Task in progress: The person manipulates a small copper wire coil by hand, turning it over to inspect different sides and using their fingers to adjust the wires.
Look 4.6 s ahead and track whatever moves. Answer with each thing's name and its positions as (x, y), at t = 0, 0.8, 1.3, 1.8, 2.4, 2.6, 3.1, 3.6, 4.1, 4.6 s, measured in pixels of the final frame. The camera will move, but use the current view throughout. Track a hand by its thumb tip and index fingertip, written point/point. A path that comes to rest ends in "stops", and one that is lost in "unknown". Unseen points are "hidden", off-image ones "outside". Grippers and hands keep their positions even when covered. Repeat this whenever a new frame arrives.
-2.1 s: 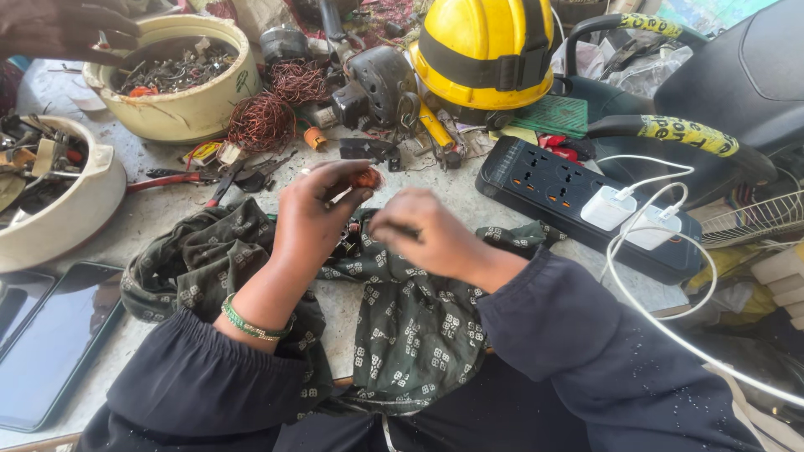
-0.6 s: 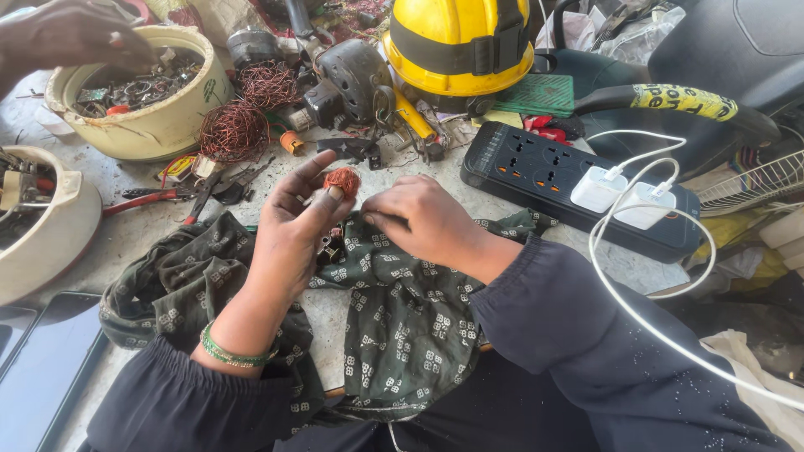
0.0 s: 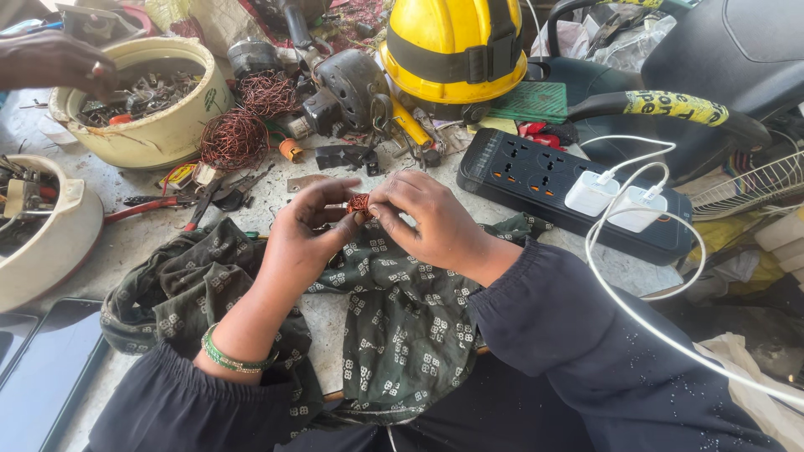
small ball of copper wire: (359, 205) (373, 219) (368, 211) (352, 194) (325, 185) (313, 176) (258, 159) (300, 175) (225, 153) (171, 152)
left hand: (362, 219)/(357, 185) (372, 235)/(368, 200) (360, 220)/(361, 169) (346, 202)/(349, 165) (335, 196)/(325, 167) (314, 183)/(312, 161) (250, 160)/(253, 143) (310, 184)/(305, 155) (217, 159)/(225, 140) (146, 152)/(155, 147)
right hand: (377, 212)/(374, 201) (378, 212)/(373, 197) (378, 199)/(371, 189) (368, 211)/(350, 179) (368, 223)/(354, 183) (373, 216)/(357, 184) (380, 213)/(374, 203) (387, 215)/(387, 204) (373, 244)/(351, 217) (385, 217)/(385, 194)

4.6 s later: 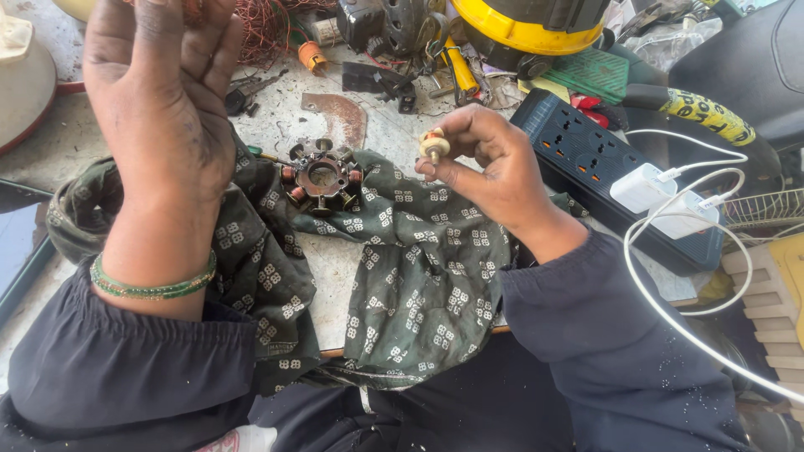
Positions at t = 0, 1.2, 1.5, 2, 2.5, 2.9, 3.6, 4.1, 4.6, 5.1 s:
small ball of copper wire: (182, 6) (303, 77) (355, 145) (355, 153) (343, 142) (308, 116) (308, 114) (239, 81) (359, 158) (337, 143)
small cream plastic bobbin: (433, 144) (439, 165) (441, 154) (443, 140) (461, 101) (501, 99) (524, 63) (448, 149) (442, 137) (436, 126)
left hand: outside (302, 89)/(308, 54) (411, 167)/(388, 145) (402, 155)/(391, 165) (401, 150)/(389, 160) (361, 109)/(356, 117) (361, 109)/(358, 116) (285, 59)/(286, 70) (389, 164)/(385, 160) (328, 135)/(343, 116)
right hand: (431, 165)/(438, 139) (433, 187)/(424, 142) (443, 170)/(448, 132) (453, 158)/(444, 119) (478, 112)/(453, 101) (536, 95)/(492, 88) (545, 77)/(525, 54) (454, 154)/(437, 136) (421, 196)/(418, 96) (425, 173)/(408, 125)

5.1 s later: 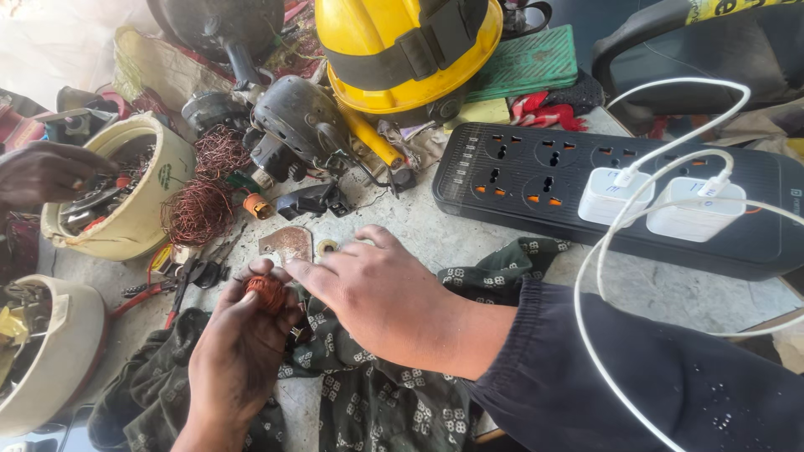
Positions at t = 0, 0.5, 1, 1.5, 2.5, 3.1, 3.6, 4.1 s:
small ball of copper wire: (265, 293) (286, 285) (296, 293) (289, 299) (268, 294) (212, 267) (276, 311) (255, 292)
left hand: (249, 293)/(266, 264) (298, 293)/(301, 257) (301, 300)/(301, 253) (305, 306)/(299, 255) (281, 308)/(291, 259) (205, 290)/(196, 253) (300, 322)/(294, 286) (254, 321)/(243, 279)
right hand: (332, 298)/(295, 265) (300, 339)/(271, 263) (312, 328)/(283, 283) (310, 319)/(267, 300) (281, 328)/(268, 321) (301, 290)/(276, 283) (283, 339)/(264, 338) (306, 280)/(284, 273)

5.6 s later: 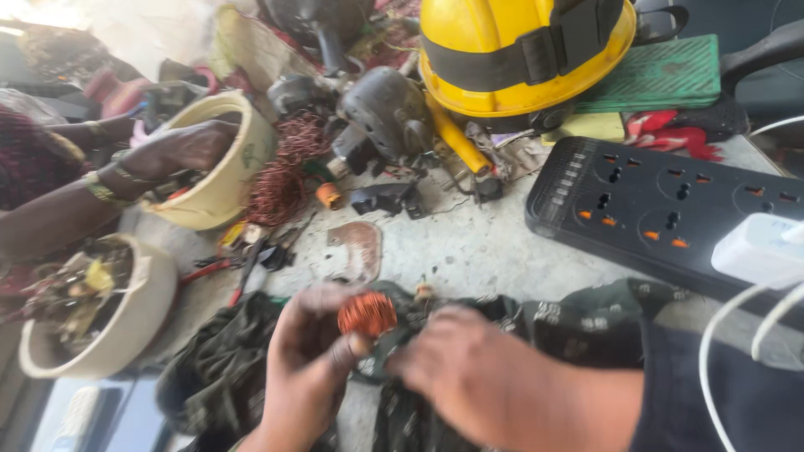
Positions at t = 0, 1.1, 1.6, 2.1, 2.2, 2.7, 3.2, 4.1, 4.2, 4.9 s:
small ball of copper wire: (367, 315) (371, 319) (404, 315) (390, 292) (387, 285) (379, 280) (384, 284) (401, 296) (395, 298) (421, 301)
left hand: (363, 341)/(344, 304) (359, 347)/(344, 306) (397, 341)/(394, 316) (385, 312)/(374, 285) (381, 305)/(369, 279) (379, 300)/(369, 266) (386, 309)/(372, 270) (393, 311)/(392, 280) (387, 312)/(390, 281) (408, 328)/(403, 294)
right hand: (426, 383)/(403, 361) (411, 316)/(392, 319) (443, 352)/(438, 345) (445, 272)/(448, 208) (443, 288)/(434, 221) (411, 333)/(411, 232) (430, 334)/(421, 329) (454, 261)/(423, 226) (444, 302)/(393, 283) (443, 293)/(419, 277)

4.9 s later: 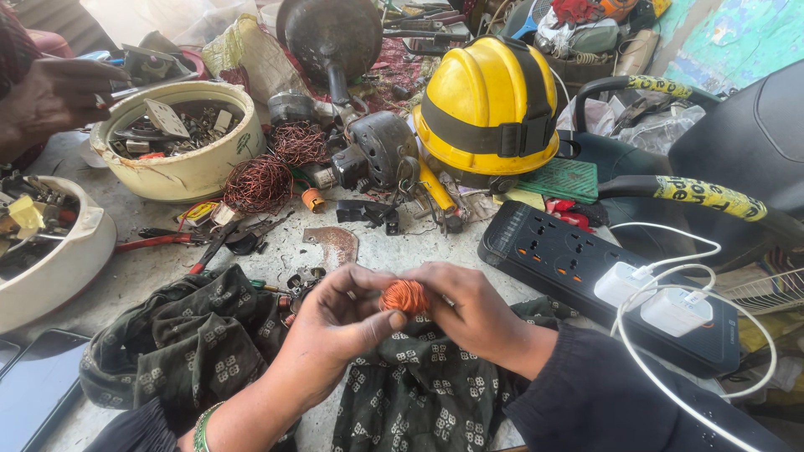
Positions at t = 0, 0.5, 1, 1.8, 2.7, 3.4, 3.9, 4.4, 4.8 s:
small ball of copper wire: (404, 298) (387, 282) (421, 335) (338, 235) (393, 275) (396, 290) (385, 294) (352, 249) (340, 247)
left hand: (391, 320)/(387, 290) (384, 307)/(362, 282) (411, 355)/(411, 321) (334, 259)/(316, 219) (370, 297)/(364, 266) (380, 314)/(371, 280) (375, 314)/(375, 285) (350, 268)/(336, 239) (345, 265)/(331, 224)
right hand: (424, 294)/(407, 275) (410, 335)/(400, 322) (434, 302)/(431, 296) (363, 299)/(348, 276) (409, 273)/(401, 262) (411, 263)/(402, 257) (405, 276)/(400, 267) (385, 308)/(381, 299) (381, 309)/(363, 300)

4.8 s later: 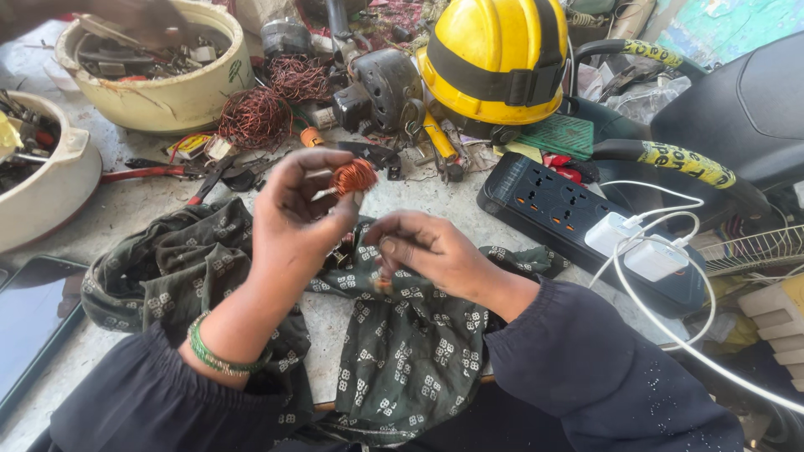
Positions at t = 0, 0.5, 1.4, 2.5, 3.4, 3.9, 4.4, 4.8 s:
small ball of copper wire: (354, 177) (401, 222) (389, 199) (381, 218) (377, 229) (368, 199) (371, 198) (393, 199)
small cream plastic bobbin: (383, 282) hidden hidden hidden (431, 176) (428, 214) (424, 252) (410, 264)
left hand: (358, 196)/(347, 153) (388, 240)/(400, 203) (384, 216)/(375, 197) (387, 240)/(387, 203) (385, 251)/(390, 217) (379, 215)/(376, 182) (384, 217)/(377, 183) (380, 208)/(386, 181)
right hand: (387, 245)/(368, 236) (421, 196)/(415, 192) (401, 223)/(397, 229) (403, 238)/(397, 221) (430, 187)/(427, 169) (410, 219)/(397, 187) (409, 216)/(400, 211) (399, 231)/(387, 230)

